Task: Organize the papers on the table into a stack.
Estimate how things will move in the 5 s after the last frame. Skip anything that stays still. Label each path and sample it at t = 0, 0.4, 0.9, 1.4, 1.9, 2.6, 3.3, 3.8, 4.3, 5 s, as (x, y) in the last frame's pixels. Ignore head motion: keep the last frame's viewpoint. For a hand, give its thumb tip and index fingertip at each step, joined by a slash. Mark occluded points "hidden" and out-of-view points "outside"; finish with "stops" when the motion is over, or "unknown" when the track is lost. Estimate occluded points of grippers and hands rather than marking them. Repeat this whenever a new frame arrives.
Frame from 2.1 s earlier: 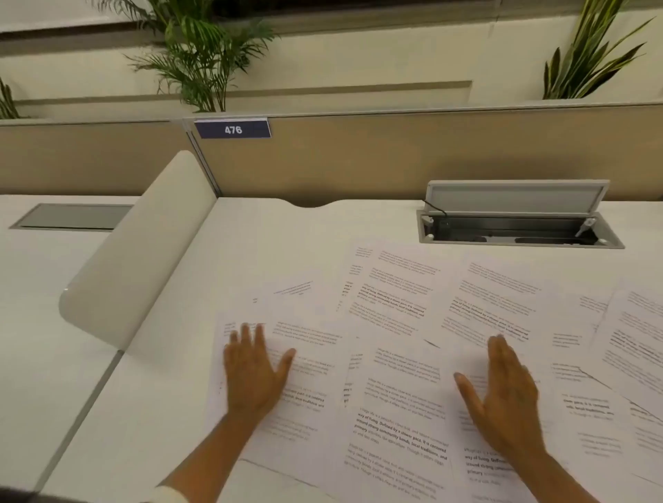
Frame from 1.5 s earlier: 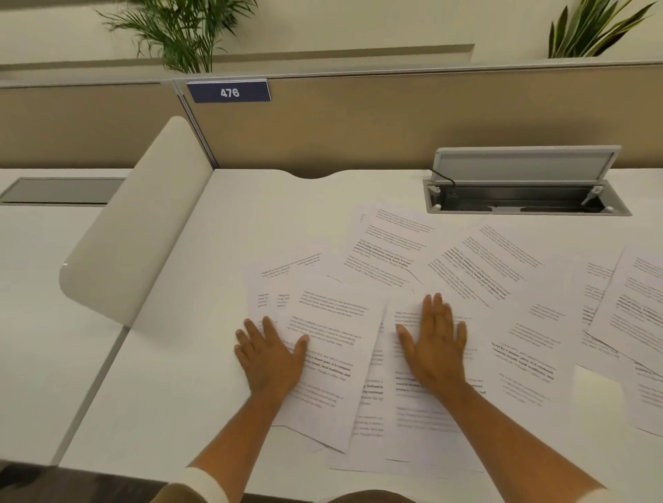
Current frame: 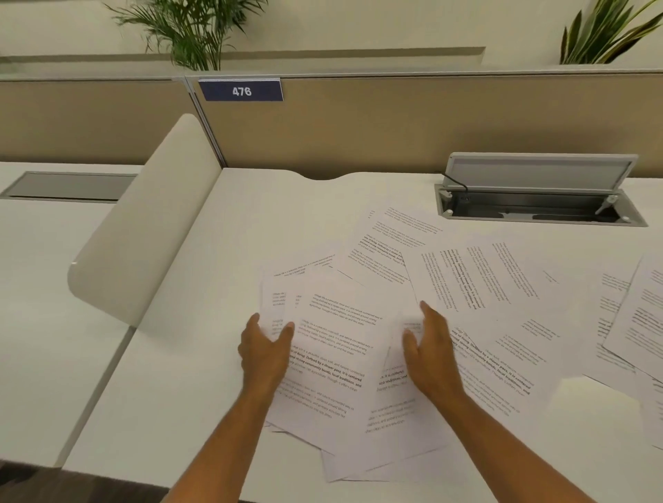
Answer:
stack of printed papers: (337, 363) (340, 366) (319, 366) (323, 361) (322, 360) (276, 324) (315, 192) (425, 204) (445, 299) (445, 304)
left hand: (289, 321)/(255, 315) (296, 321)/(265, 319) (285, 331)/(271, 329) (297, 314)/(273, 307) (303, 293)/(273, 291) (253, 283)/(247, 266) (247, 210)/(242, 187) (366, 237)/(357, 217) (401, 282)/(390, 258) (427, 301)/(413, 276)
right hand: (414, 334)/(426, 309) (391, 337)/(397, 324) (365, 335)/(372, 323) (358, 349)/(378, 310) (359, 348)/(381, 302) (387, 325)/(404, 299) (393, 232)/(415, 183) (491, 263)/(502, 230) (486, 305)/(492, 271) (471, 316)/(472, 285)

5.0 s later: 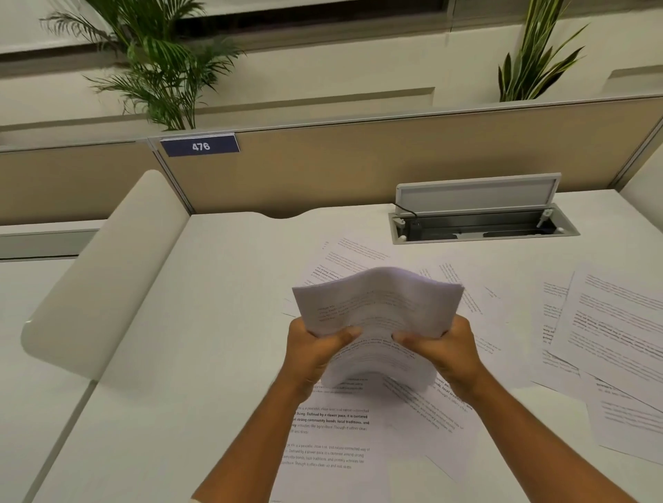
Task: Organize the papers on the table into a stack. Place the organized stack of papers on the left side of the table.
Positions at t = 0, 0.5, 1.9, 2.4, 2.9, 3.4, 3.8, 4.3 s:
stack of printed papers: (377, 327) (383, 325) (392, 318) (380, 322) (299, 331) (212, 351) (195, 353) (202, 355)
left hand: (359, 325)/(349, 303) (361, 320)/(354, 303) (357, 320)/(346, 296) (353, 335)/(343, 313) (254, 323)/(260, 319) (174, 342)/(181, 338) (163, 342)/(168, 342) (187, 335)/(163, 333)
right hand: (397, 336)/(402, 306) (400, 330)/(403, 304) (413, 332)/(418, 302) (396, 343)/(398, 319) (326, 332)/(338, 316) (242, 358)/(254, 335) (228, 362)/(243, 346) (274, 337)/(293, 312)

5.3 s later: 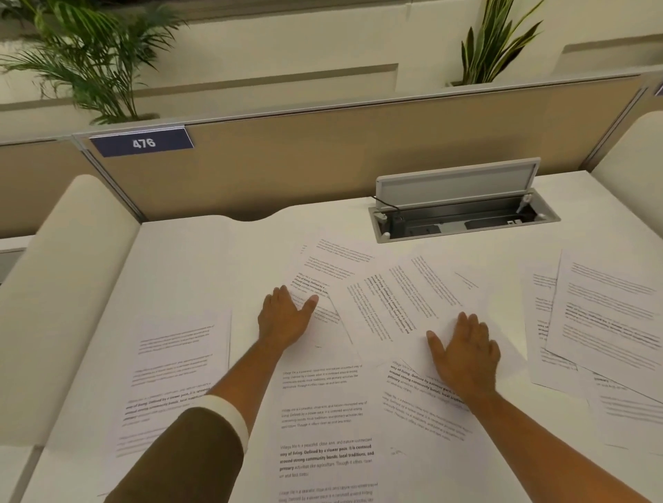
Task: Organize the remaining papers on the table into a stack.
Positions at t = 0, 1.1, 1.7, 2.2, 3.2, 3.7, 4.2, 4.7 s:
stack of printed papers: (378, 332) (359, 346) (361, 352) (363, 352) (372, 361) (381, 356) (377, 353) (381, 348)
left hand: (314, 296)/(285, 291) (307, 303)/(272, 291) (314, 319)/(280, 307) (319, 318)/(287, 316) (322, 352)/(303, 349) (347, 356)/(339, 361) (339, 346)/(326, 343) (345, 346)/(345, 329)
right hand: (432, 333)/(467, 317) (415, 321)/(446, 295) (411, 324)/(443, 300) (412, 314)/(443, 312) (410, 337)/(444, 335) (413, 345)/(439, 333) (425, 348)/(417, 335) (425, 338)/(418, 314)

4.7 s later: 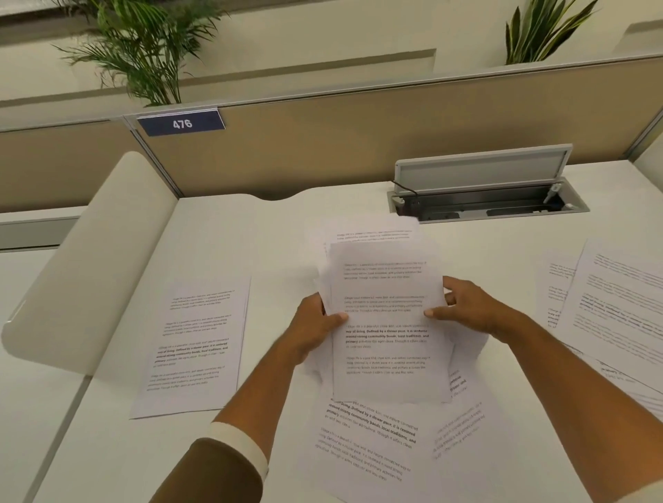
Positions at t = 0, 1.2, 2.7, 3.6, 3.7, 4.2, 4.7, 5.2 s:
stack of printed papers: (388, 327) (440, 150) (425, 124) (396, 263) (395, 274) (379, 284) (334, 270) (320, 307)
printed paper sheet: hidden hidden hidden hidden hidden (455, 306) (462, 206) (378, 252)
left hand: (347, 314)/(348, 298) (339, 182)/(345, 178) (321, 183)/(328, 154) (342, 276)/(346, 260) (344, 277)/(345, 259) (329, 270)/(333, 261) (298, 270)/(301, 264) (320, 268)/(322, 266)
right hand: (424, 312)/(419, 290) (471, 191)/(475, 166) (484, 165)/(495, 130) (435, 264)/(457, 203) (434, 274)/(465, 200) (440, 296)/(432, 273) (534, 227)/(524, 225) (450, 270)/(443, 258)

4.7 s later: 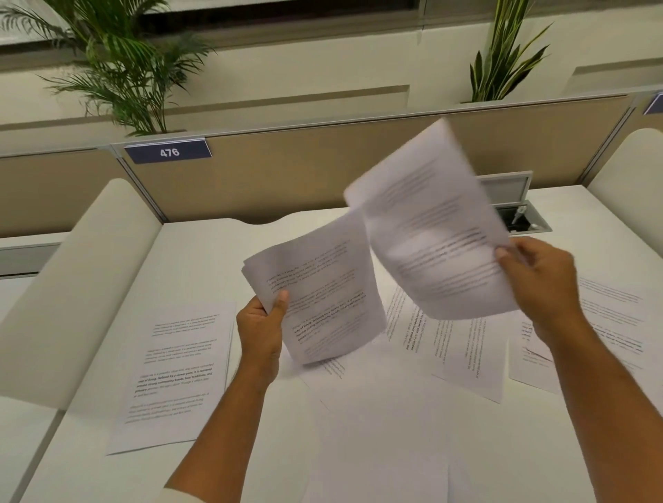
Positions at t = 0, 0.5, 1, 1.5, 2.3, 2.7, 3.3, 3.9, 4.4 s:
stack of printed papers: (319, 290) (306, 327) (344, 298) (357, 319) (367, 311) (364, 310) (365, 317) (365, 319) (331, 309)
printed paper sheet: (435, 228) (361, 272) (349, 293) (360, 319) hidden hidden hidden hidden hidden
left hand: (284, 291)/(287, 285) (306, 289)/(307, 287) (307, 299)/(310, 284) (310, 296)/(321, 297) (314, 299)/(318, 284) (309, 305)/(313, 288) (303, 291)/(307, 286) (314, 328)/(320, 313) (279, 324)/(283, 313)
right hand: (499, 246)/(491, 244) (427, 287)/(420, 276) (392, 309)/(406, 296) (385, 311)/(388, 294) (391, 305)/(402, 274) (392, 306)/(397, 281) (389, 302)/(393, 281) (383, 329)/(386, 305) (357, 316)/(375, 285)

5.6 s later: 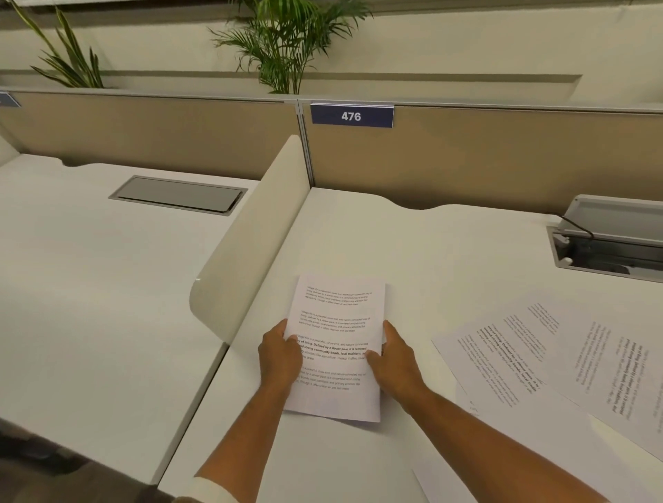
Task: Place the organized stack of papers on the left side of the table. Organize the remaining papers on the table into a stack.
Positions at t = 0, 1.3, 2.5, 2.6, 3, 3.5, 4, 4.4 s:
printed sheet with blank back: (518, 456) (518, 456) (523, 480) (528, 473) (506, 392) (581, 382) (584, 412) (581, 416)
loose printed sheets: (554, 363) (607, 377) (639, 385) stops
left hand: (288, 340)/(300, 326) (498, 383)/(466, 331) (553, 441)/(519, 393) (551, 425)/(531, 398) (604, 376)/(606, 374) (615, 467)/(637, 447) (611, 398)/(619, 346) (597, 402)/(601, 345)
right hand: (371, 352)/(376, 328) outside (619, 462)/(628, 448) (623, 456)/(634, 439) outside/(646, 404) outside outside outside

